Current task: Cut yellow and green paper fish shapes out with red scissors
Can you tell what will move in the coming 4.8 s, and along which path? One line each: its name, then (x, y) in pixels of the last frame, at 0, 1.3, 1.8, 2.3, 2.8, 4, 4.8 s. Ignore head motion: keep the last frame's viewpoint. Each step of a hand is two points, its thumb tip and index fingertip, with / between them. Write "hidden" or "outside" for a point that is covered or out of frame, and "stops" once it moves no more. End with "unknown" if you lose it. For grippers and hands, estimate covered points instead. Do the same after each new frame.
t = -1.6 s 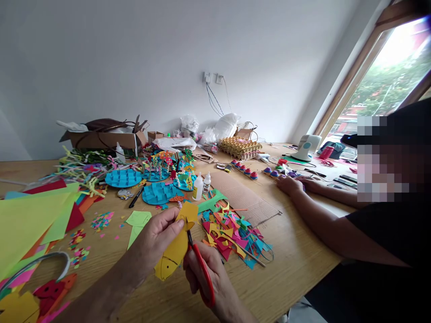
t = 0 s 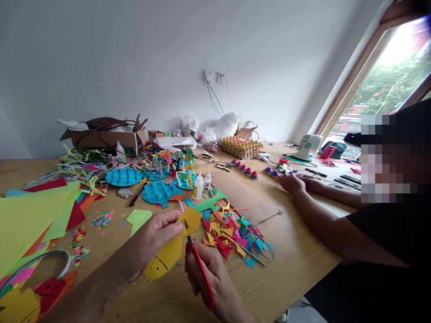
yellow paper fish: (168, 251) (162, 259) (162, 262) (163, 266) (169, 272) (157, 225) (151, 226)
red scissors: (198, 265) (199, 271) (201, 273) (204, 279) (206, 285) (155, 316) (163, 313)
yellow paper offcuts: hidden hidden hidden hidden hidden (149, 266) (163, 255)
left hand: (191, 224)/(194, 228) (191, 233)/(193, 240) (190, 238)/(195, 244) (190, 245)/(193, 253) (196, 252)/(190, 262) (164, 214)/(167, 210) (163, 212)/(166, 212)
right hand: (187, 248)/(191, 275) (188, 259)/(195, 281) (188, 259)/(193, 285) (190, 268)/(198, 293) (193, 272)/(202, 297) (163, 322)/(166, 317) (164, 263)/(163, 264)

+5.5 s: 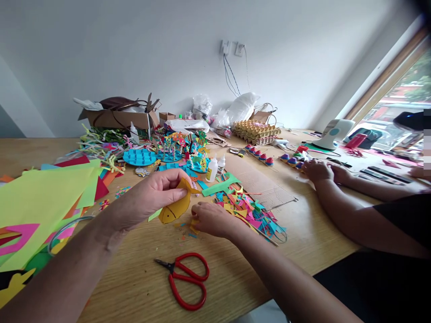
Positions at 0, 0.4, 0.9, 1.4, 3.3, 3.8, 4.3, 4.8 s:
yellow paper fish: (176, 204) (177, 203) (181, 208) (186, 204) (174, 204) (176, 203) (190, 180) (181, 180)
yellow paper offcuts: (191, 223) (186, 223) (233, 199) hidden (242, 212) stops
left hand: (188, 191)/(192, 190) (189, 192)/(194, 193) (194, 197)/(197, 197) (194, 202)/(199, 185) unknown
right hand: (198, 224)/(195, 218) (197, 224)/(195, 224) (239, 205)/(236, 206) (204, 198)/(205, 202) (187, 196)/(189, 201) (188, 196)/(191, 200) (204, 179)/(204, 183) (196, 184)/(198, 189)

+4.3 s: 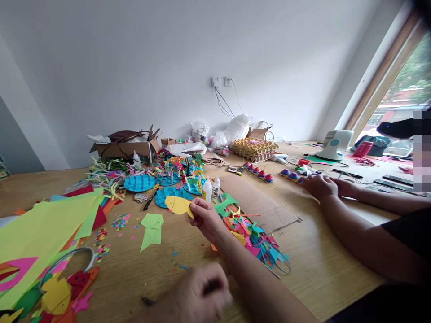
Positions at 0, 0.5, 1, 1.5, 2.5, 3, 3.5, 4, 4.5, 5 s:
yellow paper fish: (178, 205) (168, 206) (164, 207) (158, 200) (170, 203) (175, 206) (168, 199) (169, 201) stops
red scissors: (147, 301) (147, 301) (147, 301) (147, 301) (217, 222) (198, 216) (199, 261) (198, 267) stops
left hand: (242, 308)/(247, 311) (178, 208)/(178, 210) (174, 211)/(175, 212) (170, 206)/(170, 208) (181, 218)/(175, 226) (184, 223)/(177, 234) (177, 216)/(176, 226) (180, 218)/(181, 225) stops
right hand: (191, 204)/(193, 208) (182, 209)/(185, 214) (180, 212)/(181, 212) (173, 223)/(177, 228) (203, 226)/(208, 228) (183, 220)/(193, 221) (190, 256)/(200, 277) (188, 257)/(197, 280) (188, 256)/(197, 277) (187, 256)/(201, 277)

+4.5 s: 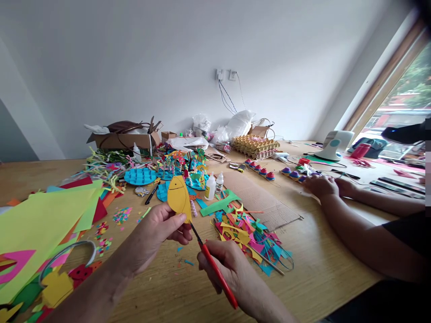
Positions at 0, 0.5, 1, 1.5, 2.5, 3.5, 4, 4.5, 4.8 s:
yellow paper fish: (179, 198) (180, 199) (182, 199) (182, 201) (185, 202) (188, 208) (188, 208) stops
left hand: (190, 215)/(191, 221) (190, 216)/(191, 222) (191, 215)/(191, 220) (192, 219)/(191, 224) (192, 219)/(192, 224) (195, 224)/(193, 227) (192, 222)/(194, 227) (194, 223)/(194, 229) (192, 218)/(191, 225)
right hand: (197, 253)/(207, 274) (197, 253)/(211, 275) (196, 253)/(210, 272) (200, 256)/(209, 277) (195, 256)/(215, 277) (197, 257)/(215, 277) (195, 256)/(218, 274) stops

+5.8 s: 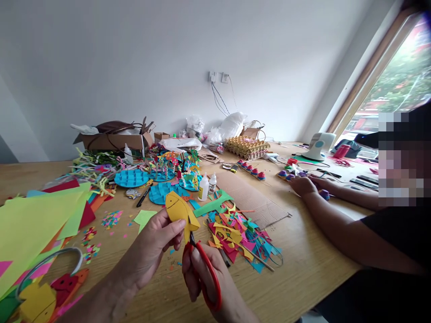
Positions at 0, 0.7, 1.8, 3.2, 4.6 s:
yellow paper fish: (181, 213) (178, 214) (178, 216) (178, 221) (180, 225)
left hand: (187, 220)/(185, 224) (189, 221)/(184, 230) (189, 222)/(184, 231) (189, 224)/(185, 232) (191, 226)/(187, 235)

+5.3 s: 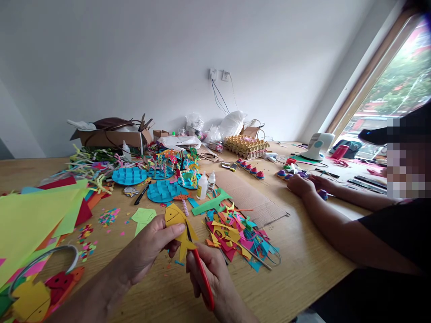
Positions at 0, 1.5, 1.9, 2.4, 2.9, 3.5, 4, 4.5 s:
yellow paper fish: (178, 224) (177, 229) (177, 232) (177, 232) (177, 233) (178, 237) stops

